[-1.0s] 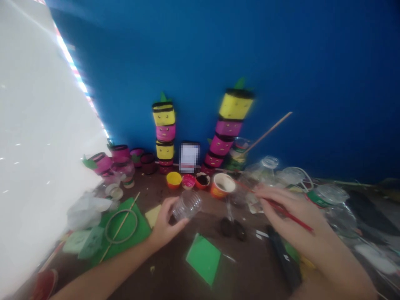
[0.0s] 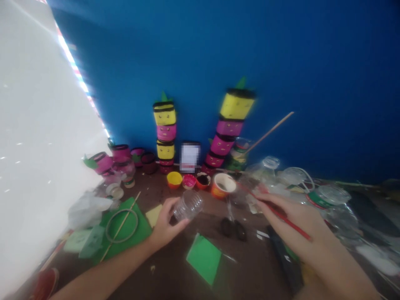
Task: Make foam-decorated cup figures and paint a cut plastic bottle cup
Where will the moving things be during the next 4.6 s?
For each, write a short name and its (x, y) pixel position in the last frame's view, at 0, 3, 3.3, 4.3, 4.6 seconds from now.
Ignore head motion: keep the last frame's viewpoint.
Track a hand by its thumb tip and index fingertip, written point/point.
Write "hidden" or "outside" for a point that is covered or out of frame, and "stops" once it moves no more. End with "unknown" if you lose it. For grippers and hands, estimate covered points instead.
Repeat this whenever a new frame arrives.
clear cut plastic bottle cup: (188, 206) (180, 202) (180, 202) (160, 191) (160, 191)
long red paintbrush: (273, 208) (285, 232) (251, 208) (223, 194) (216, 187)
left hand: (186, 219)/(181, 200) (177, 209)/(177, 203) (176, 209)/(176, 202) (160, 196)/(158, 189) (160, 195)/(158, 189)
right hand: (258, 203)/(252, 197) (276, 227)/(257, 200) (246, 210)/(229, 191) (217, 191)/(208, 181) (208, 182)/(203, 180)

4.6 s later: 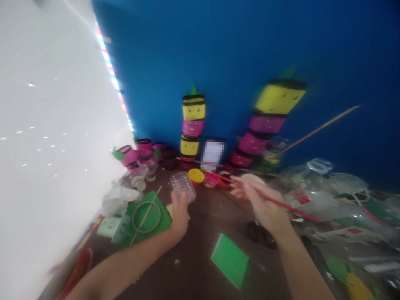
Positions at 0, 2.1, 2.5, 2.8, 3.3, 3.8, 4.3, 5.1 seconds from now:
clear cut plastic bottle cup: (182, 187) (188, 188) (189, 189) (192, 190) (197, 193) stops
long red paintbrush: (251, 189) (250, 188) (252, 189) (273, 199) (271, 201) (263, 203) stops
left hand: (182, 192)/(179, 186) (187, 193)/(183, 187) (188, 193)/(185, 187) (191, 194)/(189, 189) (196, 196)/(193, 190) stops
right hand: (242, 183)/(234, 180) (242, 183)/(239, 183) (243, 185)/(240, 185) (262, 190)/(259, 189) (272, 197)/(268, 196) (260, 198)/(258, 198) (260, 196)/(257, 196) (255, 198)/(253, 197)

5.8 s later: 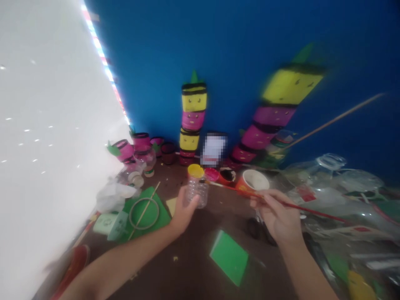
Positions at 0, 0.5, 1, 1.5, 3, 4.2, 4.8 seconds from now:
long red paintbrush: (266, 199) (266, 197) (268, 200) (266, 199) (261, 195) (276, 200) (262, 201)
left hand: (197, 195)/(193, 188) (196, 195)/(193, 188) (198, 196)/(193, 188) (197, 195)/(193, 188) (196, 195)/(194, 189) (192, 193)/(191, 185) (205, 204)/(197, 192)
right hand: (263, 194)/(261, 193) (265, 193)/(262, 192) (266, 196)/(263, 195) (266, 194)/(263, 193) (265, 188)/(259, 192) (265, 189)/(260, 189) (248, 191)/(245, 189)

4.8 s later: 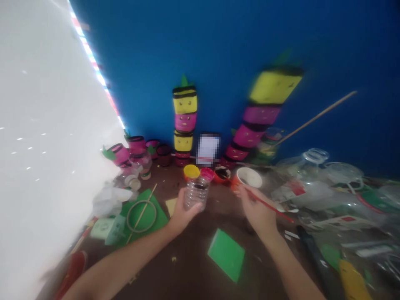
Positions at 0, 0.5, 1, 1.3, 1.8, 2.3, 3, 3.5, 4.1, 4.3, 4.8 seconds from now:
clear cut plastic bottle cup: (196, 193) (194, 192) (194, 192) (194, 193) (193, 193) (193, 193) (191, 193) (191, 193) (190, 199) (188, 196) (188, 195)
long red paintbrush: (255, 197) (265, 191) (256, 193) (259, 194) (257, 195) (258, 194) (251, 192) (250, 191) (253, 194) (250, 194) (246, 192)
left hand: (200, 203)/(193, 192) (191, 195)/(191, 188) stops
right hand: (241, 188)/(239, 186) (271, 188)/(266, 190) (258, 187)/(253, 189) (260, 188)/(256, 190) (259, 188)/(255, 191) (258, 188)/(255, 190) (257, 185)/(255, 187) (255, 185)/(255, 188) (257, 190)/(253, 190) (254, 191)/(251, 191) (248, 190)/(247, 190)

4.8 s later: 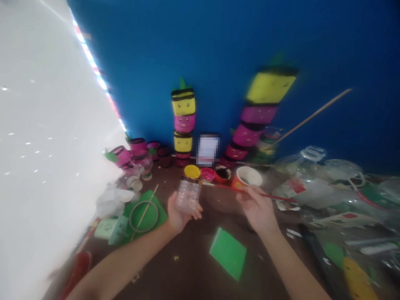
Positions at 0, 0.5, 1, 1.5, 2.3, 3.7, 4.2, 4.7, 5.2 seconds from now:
long red paintbrush: (246, 191) (247, 192) (247, 191) (247, 192) (254, 194) (267, 193) (247, 183) (246, 186) (264, 192)
left hand: (177, 190)/(196, 197) (178, 189)/(196, 196) (179, 190)/(196, 196) (176, 189)/(194, 193) (195, 200)/(197, 189) (189, 194)/(194, 190) (192, 196)/(196, 190) stops
right hand: (247, 188)/(247, 189) (251, 188)/(249, 188) (248, 188)/(247, 189) (253, 188)/(253, 189) (259, 190)/(256, 190) (260, 182)/(253, 186) (235, 178)/(234, 181) (234, 180)/(232, 182) (251, 181)/(248, 184)

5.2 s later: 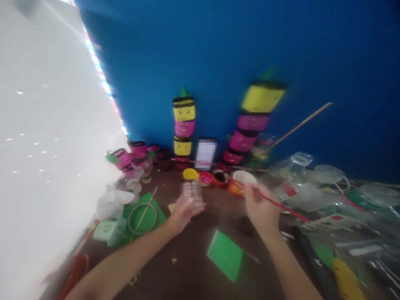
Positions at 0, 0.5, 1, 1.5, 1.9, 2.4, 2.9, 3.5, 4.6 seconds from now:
left hand: (192, 199)/(195, 193) (196, 202)/(197, 194) (197, 204)/(196, 194) (195, 202)/(195, 194) (198, 204)/(195, 193) (195, 204)/(195, 194) (196, 207)/(196, 194) (197, 207)/(198, 193) (193, 205)/(197, 194)
right hand: (246, 184)/(244, 187) (264, 188)/(259, 189) (251, 189)/(248, 190) (255, 187)/(254, 189) (250, 189)/(247, 190) (256, 188)/(253, 189) (257, 187)/(255, 189) (253, 187)/(256, 194) (256, 186)/(261, 193)

